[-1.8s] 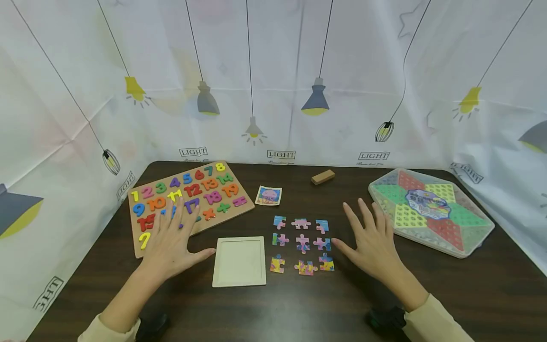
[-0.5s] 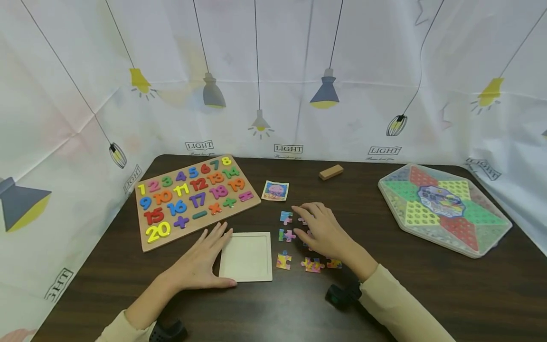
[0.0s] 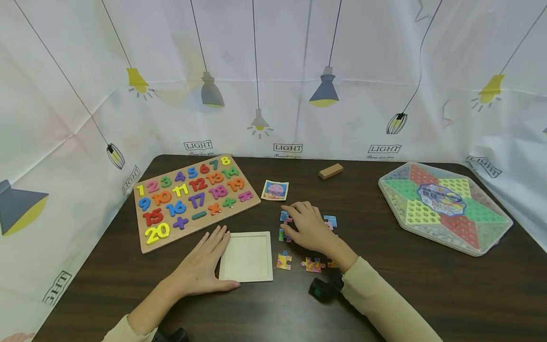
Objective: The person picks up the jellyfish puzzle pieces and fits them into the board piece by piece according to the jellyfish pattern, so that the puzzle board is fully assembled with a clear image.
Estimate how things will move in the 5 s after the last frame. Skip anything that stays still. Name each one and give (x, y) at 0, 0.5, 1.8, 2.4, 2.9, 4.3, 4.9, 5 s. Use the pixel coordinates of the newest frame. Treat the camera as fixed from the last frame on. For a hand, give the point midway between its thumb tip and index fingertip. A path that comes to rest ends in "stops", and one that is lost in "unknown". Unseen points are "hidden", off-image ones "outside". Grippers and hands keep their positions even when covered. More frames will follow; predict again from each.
blue and pink corner puzzle piece: (285, 217) (285, 216) (280, 215) (253, 231) (241, 239) (233, 242) stops
right hand: (291, 214) (294, 213) (291, 210) (266, 225) (253, 233) (243, 239) stops

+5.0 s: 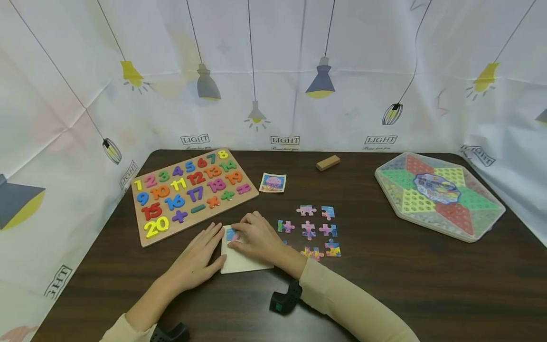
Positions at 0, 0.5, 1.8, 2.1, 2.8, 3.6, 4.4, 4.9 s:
pink jellyfish face puzzle piece: hidden hidden hidden (305, 211) (304, 211) (303, 209) (284, 212) (260, 218)
right hand: (241, 233) (241, 234) (289, 207) (304, 202) (314, 210) (314, 206) (293, 208) (271, 216)

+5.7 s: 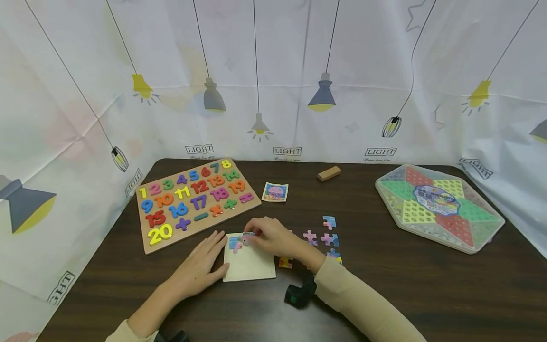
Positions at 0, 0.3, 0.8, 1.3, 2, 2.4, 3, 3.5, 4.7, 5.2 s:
right hand: (257, 233) (256, 237) (256, 240) (256, 238) (258, 239) (277, 231) (310, 218) (329, 211) (334, 217) (336, 214)

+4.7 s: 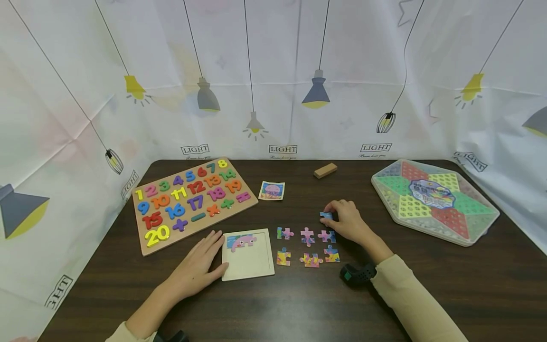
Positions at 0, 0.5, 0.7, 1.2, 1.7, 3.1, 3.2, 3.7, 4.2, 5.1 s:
blue corner puzzle piece with pink tab: (327, 217) (327, 216) (326, 216) (323, 215) (318, 215) (284, 222) (284, 222) (271, 227) (260, 236) (258, 239)
right hand: (331, 214) (333, 211) (333, 210) (329, 209) (325, 208) (292, 215) (291, 215) (279, 221) (268, 228) (266, 231)

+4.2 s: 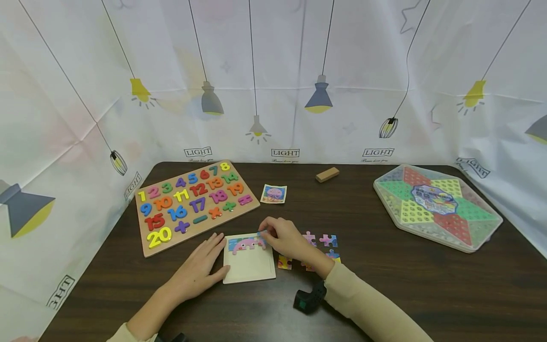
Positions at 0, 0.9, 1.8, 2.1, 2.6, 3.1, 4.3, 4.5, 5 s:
right hand: (270, 231) (268, 233) (268, 235) (268, 236) (268, 236) (280, 233) (295, 235) stops

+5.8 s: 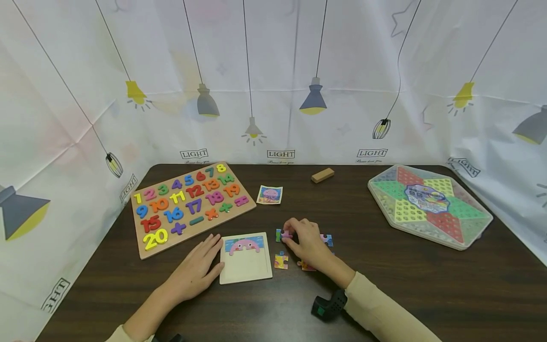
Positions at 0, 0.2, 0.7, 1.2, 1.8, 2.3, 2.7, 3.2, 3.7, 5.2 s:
green and pink edge puzzle piece: (283, 235) (283, 235) (280, 237) (274, 238) (260, 242) (249, 246) (239, 252) (233, 257) stops
right hand: (292, 234) (292, 232) (290, 232) (284, 233) (272, 235) (261, 239) (251, 246) (244, 249) stops

